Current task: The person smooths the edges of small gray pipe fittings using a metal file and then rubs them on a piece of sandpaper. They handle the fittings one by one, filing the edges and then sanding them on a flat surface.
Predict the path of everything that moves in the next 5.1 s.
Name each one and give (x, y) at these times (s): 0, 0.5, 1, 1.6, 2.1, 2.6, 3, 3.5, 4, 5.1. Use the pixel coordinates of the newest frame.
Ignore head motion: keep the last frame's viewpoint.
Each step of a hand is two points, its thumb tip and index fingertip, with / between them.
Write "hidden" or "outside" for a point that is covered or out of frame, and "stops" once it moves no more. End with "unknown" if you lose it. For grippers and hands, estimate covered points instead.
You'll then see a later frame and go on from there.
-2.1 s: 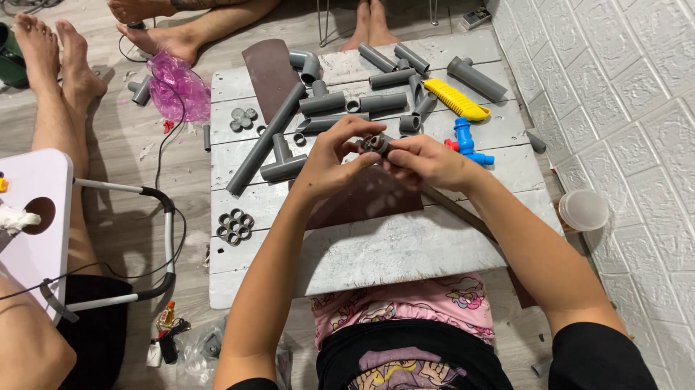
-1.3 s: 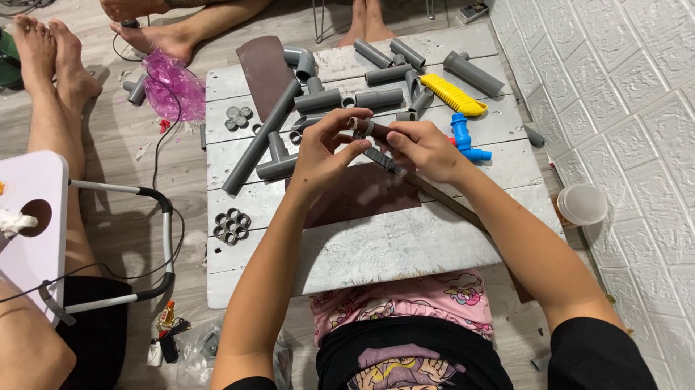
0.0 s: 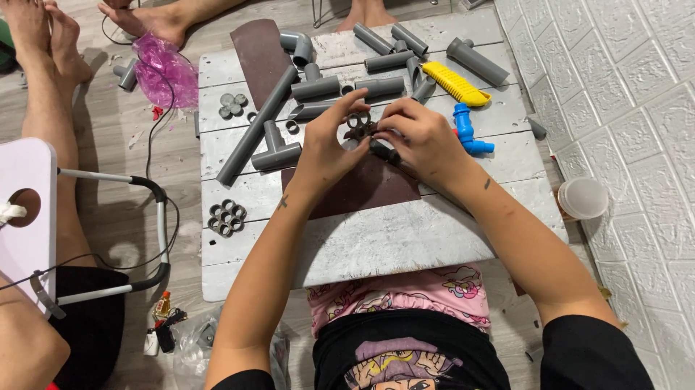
small cluster of gray pipe rings: (359, 126) (364, 123) (374, 121) (373, 131) (363, 144) (368, 132) (370, 139) (367, 164) (371, 135) (365, 133)
small folded brown sandpaper: hidden (376, 129) (367, 130) (364, 141) (372, 144) (355, 141) (359, 145) (369, 145) hidden (352, 144)
left hand: (367, 138)/(365, 88) (369, 136)/(376, 105) (376, 143)/(378, 89) (378, 149)/(380, 100) (371, 165)/(375, 122) (377, 148)/(380, 99) (381, 154)/(385, 124) (369, 160)/(377, 168) (376, 140)/(375, 103) (376, 148)/(372, 107)
right hand: (378, 129)/(379, 130) (381, 144)/(376, 144) (382, 133)/(391, 147) (383, 140)/(384, 155) (373, 155)/(373, 163) (374, 143)/(373, 151) (377, 138)/(377, 150) (369, 156)/(377, 157) (377, 117)/(383, 147) (372, 137)/(374, 147)

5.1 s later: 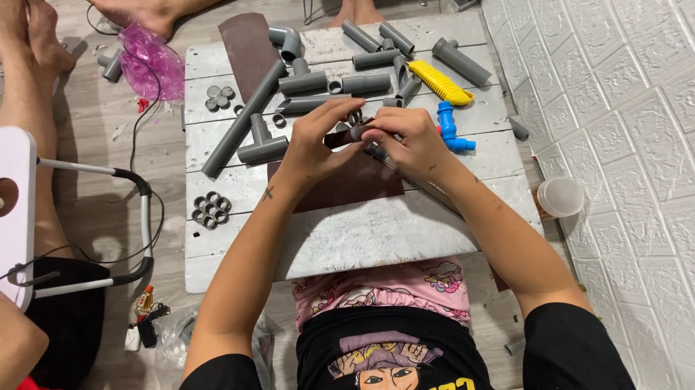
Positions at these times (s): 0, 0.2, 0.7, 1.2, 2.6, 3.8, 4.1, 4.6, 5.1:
small cluster of gray pipe rings: (356, 127) (362, 152) (362, 140) (350, 147) (343, 141) (355, 135) (355, 135) (348, 149) (351, 148)
small folded brown sandpaper: (343, 136) (364, 133) (363, 125) (368, 150) (404, 94) (385, 98) stops
left hand: (368, 142)/(364, 100) (359, 147)/(364, 146) (375, 153)/(374, 114) (346, 124)/(359, 159) (347, 179)/(346, 107) (355, 157)/(360, 118) (345, 141)/(361, 106) (357, 143)/(357, 138) (331, 122)/(332, 122)
right hand: (364, 130)/(365, 141) (363, 141)/(365, 145) (371, 118)/(376, 135) (358, 161)/(371, 157) (409, 92)/(408, 80) (365, 139)/(366, 137) (368, 136)/(368, 140) (363, 146)/(363, 148) (361, 161)/(362, 149)

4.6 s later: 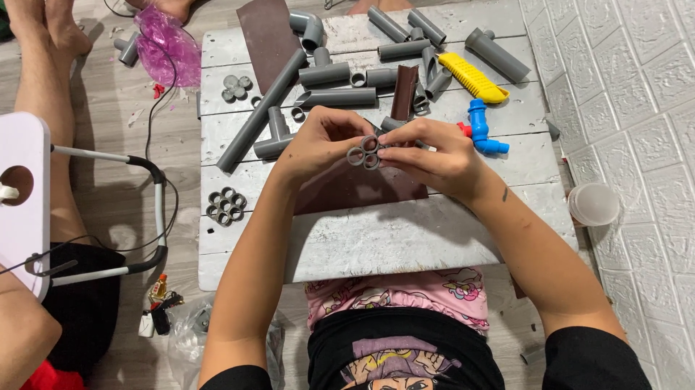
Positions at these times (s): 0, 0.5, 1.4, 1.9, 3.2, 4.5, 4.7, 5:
small cluster of gray pipe rings: (366, 154) (369, 153) (365, 169) (415, 194) (361, 179) (381, 173) (392, 164) (416, 161)
flat brown sandpaper sheet: (357, 184) (357, 184) (357, 184) (357, 184) (357, 184) (357, 184) (357, 184) (342, 199)
long metal file with black handle: (440, 189) (440, 189) (440, 189) (440, 189) (440, 189) (440, 189) (440, 189) (476, 148)
short gray pipe piece: (395, 126) (395, 126) (395, 126) (395, 126) (395, 126) (395, 126) (395, 126) (409, 120)
left hand: (376, 147)/(377, 141) (349, 123)/(350, 123) (353, 191)/(333, 166) (348, 199)/(328, 170) (344, 203)/(332, 180) (350, 206)/(330, 180) (351, 205)/(334, 178) (330, 220)/(323, 189)
right hand: (383, 153)/(383, 155) (380, 167)/(382, 155) (371, 177)/(361, 168) (416, 202)/(409, 188) (361, 188)/(358, 182) (376, 182)/(370, 172) (386, 173)/(381, 163) (410, 170)/(406, 159)

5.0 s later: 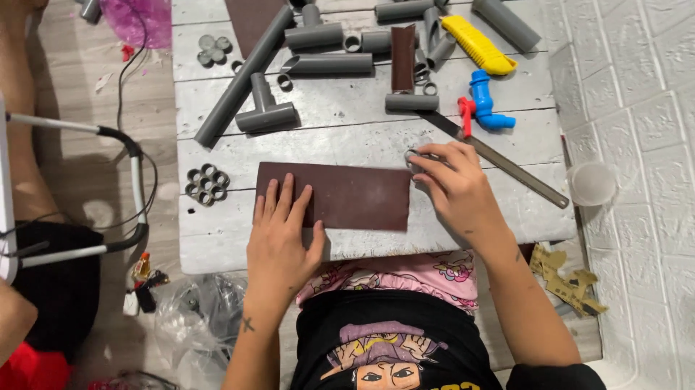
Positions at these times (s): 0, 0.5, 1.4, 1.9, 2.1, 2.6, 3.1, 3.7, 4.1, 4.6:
small cluster of gray pipe rings: (418, 163) (388, 197) (373, 165) (386, 196) (370, 155) (385, 208) (386, 208) (379, 193) (372, 167) (378, 179)
flat brown sandpaper sheet: (332, 197) (382, 193) (374, 186) stops
long metal file with black handle: (490, 155) (474, 143) stops
left hand: (319, 224)/(310, 189) (345, 194)/(358, 154) (378, 241)/(345, 162) stops
right hand: (411, 173)/(407, 159) (382, 211)/(382, 191) (368, 178)/(367, 166) (377, 205)/(378, 192) (365, 167)/(366, 157) (388, 221)/(395, 193) (387, 226)/(381, 204) (380, 212)/(372, 197) (374, 185)/(362, 170) (385, 196)/(367, 183)

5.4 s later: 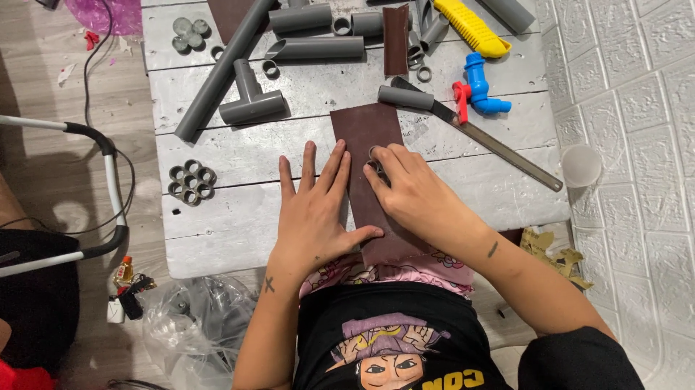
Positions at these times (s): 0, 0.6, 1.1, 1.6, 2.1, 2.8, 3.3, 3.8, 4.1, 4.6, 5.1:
small cluster of gray pipe rings: (378, 164) (382, 169) (384, 176) (382, 180) (382, 180) (379, 184) (382, 195) (386, 200) (373, 149) (370, 146) (366, 147)
right hand: (381, 178)/(368, 166) (381, 174)/(368, 162) (382, 200)/(378, 170) (380, 200)/(370, 188) (384, 199)/(372, 190) (381, 202)/(367, 190) (390, 210)/(371, 196) (395, 216)/(374, 203) (380, 171)/(361, 159) (376, 169)/(359, 156) (373, 172)/(356, 159)

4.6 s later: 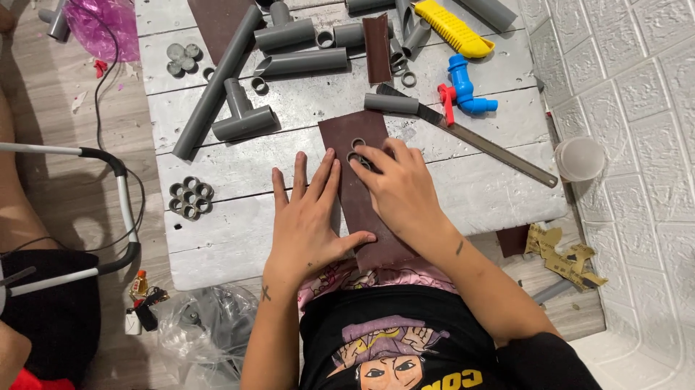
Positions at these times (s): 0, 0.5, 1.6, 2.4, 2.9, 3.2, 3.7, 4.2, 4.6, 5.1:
small cluster of gray pipe rings: (362, 155) (358, 156) (361, 151) (395, 205) (395, 210) (371, 134) (363, 137) (375, 167) (398, 226) (319, 75)
right hand: (369, 177)/(352, 165) (367, 180)/(350, 168) (368, 173)/(352, 163) (404, 222)/(382, 206) (404, 230)/(383, 214) (376, 156)/(362, 148) (372, 166)/(356, 152) (383, 190)/(364, 174) (411, 253)/(390, 227) (337, 107)/(316, 86)

